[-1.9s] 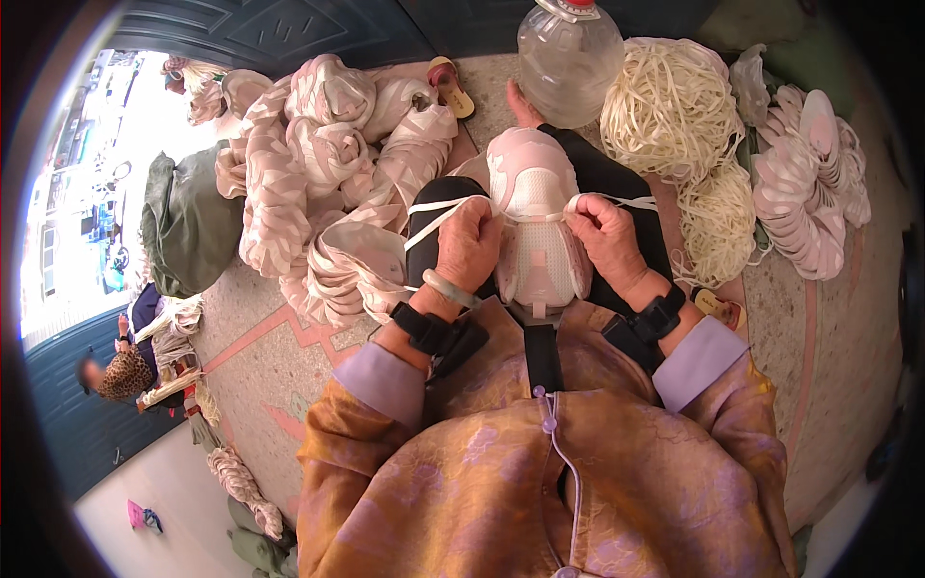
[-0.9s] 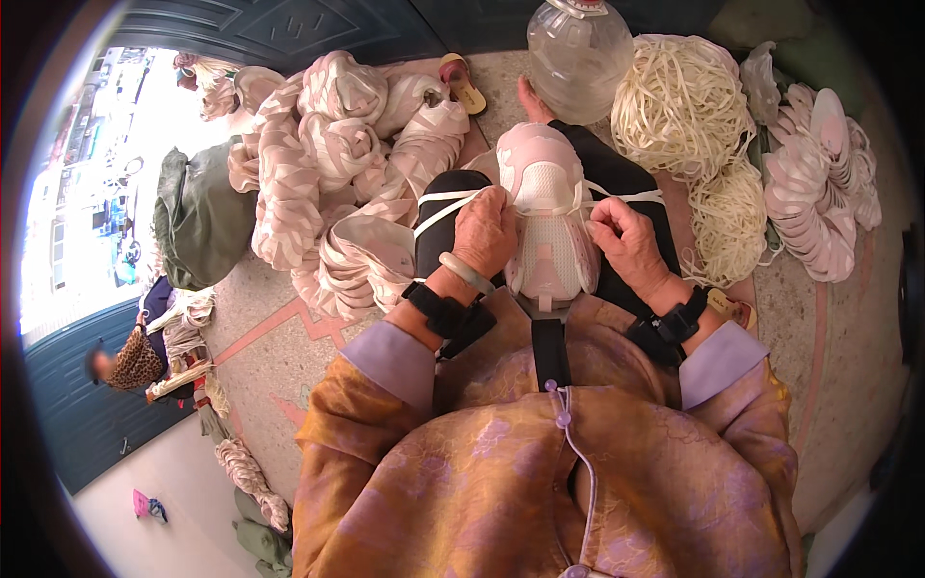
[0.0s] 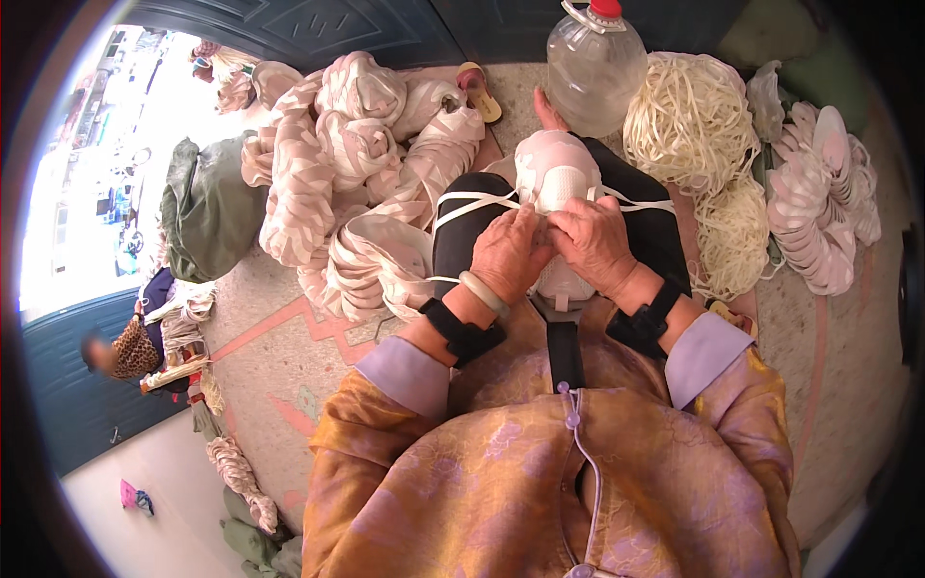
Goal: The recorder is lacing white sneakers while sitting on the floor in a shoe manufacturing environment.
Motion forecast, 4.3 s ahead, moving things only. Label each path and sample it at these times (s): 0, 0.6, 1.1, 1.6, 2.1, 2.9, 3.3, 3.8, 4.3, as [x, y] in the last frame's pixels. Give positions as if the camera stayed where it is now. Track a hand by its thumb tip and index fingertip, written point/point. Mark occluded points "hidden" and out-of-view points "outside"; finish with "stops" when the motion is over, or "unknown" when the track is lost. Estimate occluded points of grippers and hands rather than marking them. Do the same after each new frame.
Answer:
flat white shoelace: [520, 204] [521, 207] [524, 211] [566, 227] [572, 225] [561, 219] [563, 222] [591, 206] [591, 217]
left hand: [547, 245]/[532, 208] [540, 235]/[536, 230] [541, 236]/[541, 228] [535, 240]/[535, 220] [532, 236]/[530, 213] [519, 239]/[514, 232] [523, 234]/[521, 230] [579, 230]/[579, 227] [573, 223]/[570, 221]
right hand: [555, 232]/[557, 228] [552, 228]/[559, 224] [551, 223]/[553, 225] [713, 310]/[716, 315] [698, 302]/[699, 294] [590, 304]/[564, 299] [587, 338]/[566, 335] [593, 249]/[594, 214] [590, 248]/[593, 214]

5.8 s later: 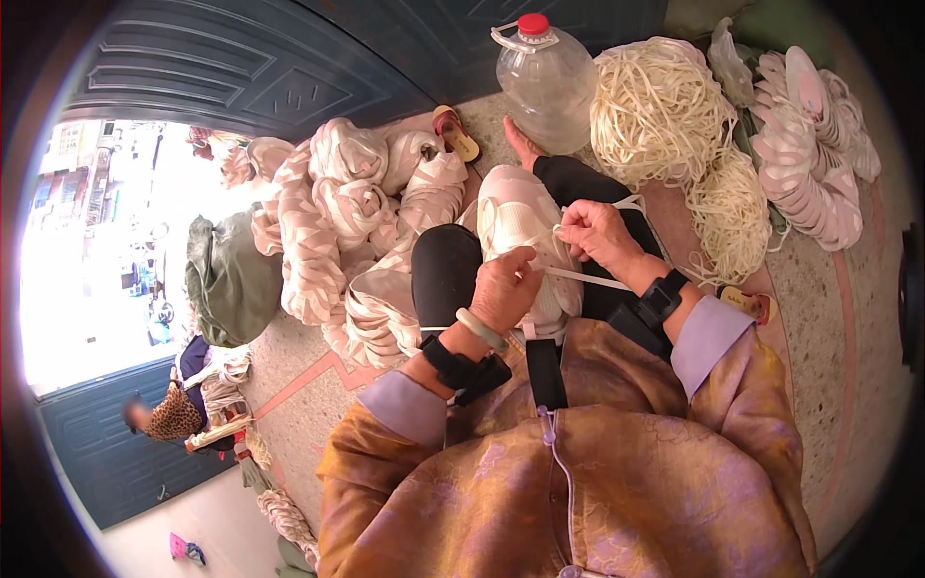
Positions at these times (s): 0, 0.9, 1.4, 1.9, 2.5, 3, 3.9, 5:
flat white shoelace: [548, 257] [544, 249] [544, 248] [538, 243] [534, 245] [550, 242] [559, 241] [568, 237]
left hand: [536, 271]/[533, 256] [544, 290]/[540, 259] [547, 296]/[542, 261] [550, 307]/[552, 257] [558, 326]/[562, 263] [539, 256]/[525, 223] [543, 256]/[512, 207] [548, 265]/[547, 262]
right hand: [558, 234]/[568, 236] [555, 234]/[557, 234] [554, 233]/[556, 235] [546, 241]/[551, 242] [547, 241]/[560, 225] [549, 268]/[561, 218] [568, 259]/[571, 249] [566, 255]/[564, 235]

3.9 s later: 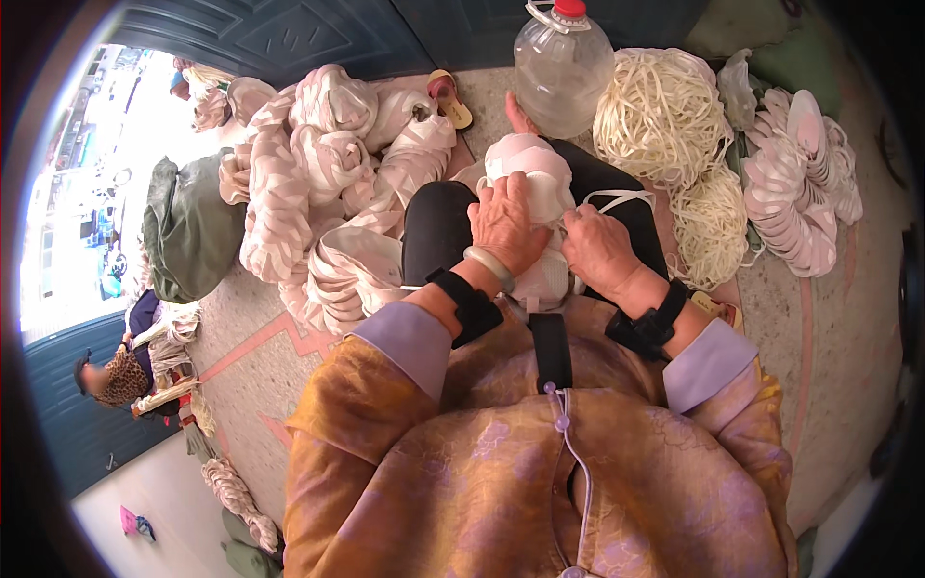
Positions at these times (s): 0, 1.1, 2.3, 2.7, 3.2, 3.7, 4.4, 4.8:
flat white shoelace: [561, 220] [572, 217] [531, 223] [536, 226] [534, 233] [537, 225] [549, 235] [547, 232]
left hand: [541, 232]/[519, 178] [547, 242]/[546, 238] [130, 348]/[147, 364] [170, 373]/[190, 381] [216, 403]/[229, 413] [497, 252]/[485, 252] [531, 221]/[531, 214] [514, 208]/[516, 204]
right hand: [567, 238]/[571, 229] [567, 235]/[566, 214] [581, 191]/[576, 201] [579, 196]/[585, 217] [584, 217]/[572, 213] [600, 290]/[596, 293] stops

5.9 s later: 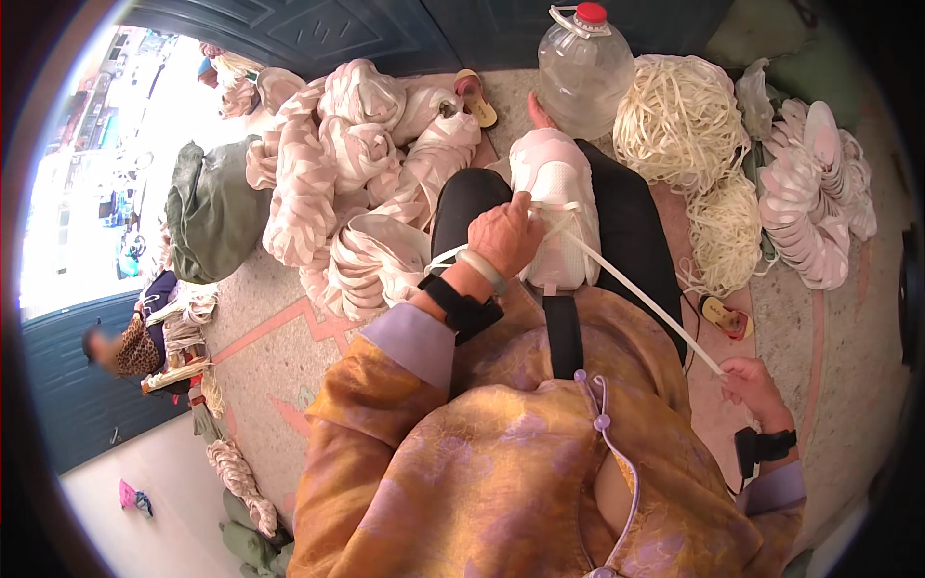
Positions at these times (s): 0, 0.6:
white and pink sneaker upper: [556, 211] [502, 212]
flat white shoelace: [561, 225] [512, 219]
left hand: [537, 221]/[526, 204] [425, 281]/[447, 267]

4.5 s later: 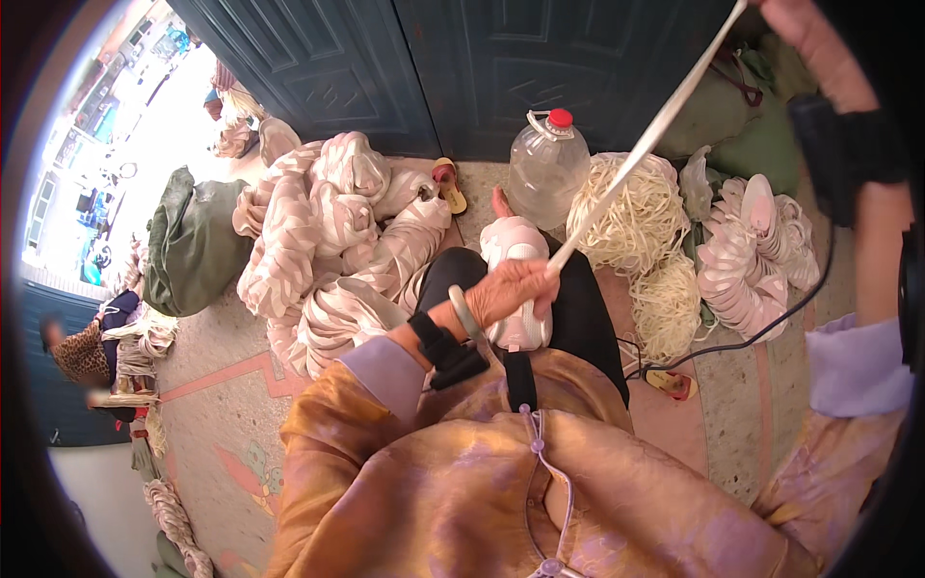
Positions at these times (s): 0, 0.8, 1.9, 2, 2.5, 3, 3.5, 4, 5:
white and pink sneaker upper: [516, 267] [512, 275] [514, 280] stops
flat white shoelace: [614, 185] [518, 280] [520, 292] [519, 291] [524, 306] [521, 309] [530, 316] [536, 316] [530, 320]
left hand: [556, 274]/[556, 301] [572, 320]/[556, 343] [590, 350]/[576, 360] [589, 348]/[576, 358] [602, 394]/[573, 393] [588, 404]/[574, 398] [585, 399]/[577, 389] [591, 393]/[584, 382] [560, 399]/[567, 382]

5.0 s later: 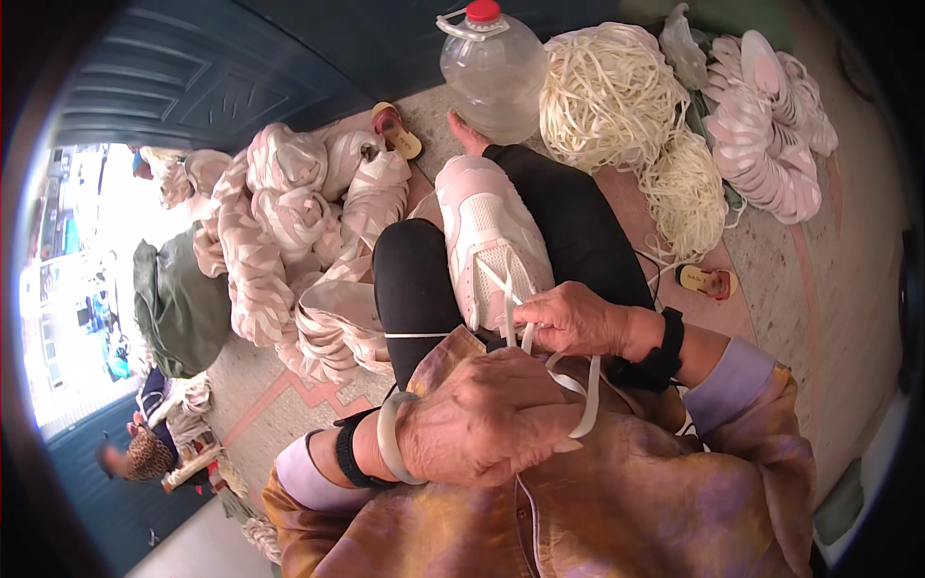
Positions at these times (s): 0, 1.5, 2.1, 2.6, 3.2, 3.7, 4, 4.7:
flat white shoelace: [513, 306] [513, 316] [465, 281] [489, 258] [499, 252] [492, 253] stops
left hand: [561, 445]/[567, 425] [551, 496]/[551, 470] [347, 366]/[349, 364] [334, 357]/[323, 361] [463, 274]/[463, 266] [377, 291]/[373, 286] [276, 322]/[277, 309] [380, 304]/[388, 323]
right hand: [532, 338]/[515, 326] [548, 188]/[512, 180] [668, 212]/[641, 211] [739, 244]/[735, 244] [558, 264]/[548, 255] [684, 244]/[680, 239] [788, 241]/[789, 232] [609, 269]/[612, 286]

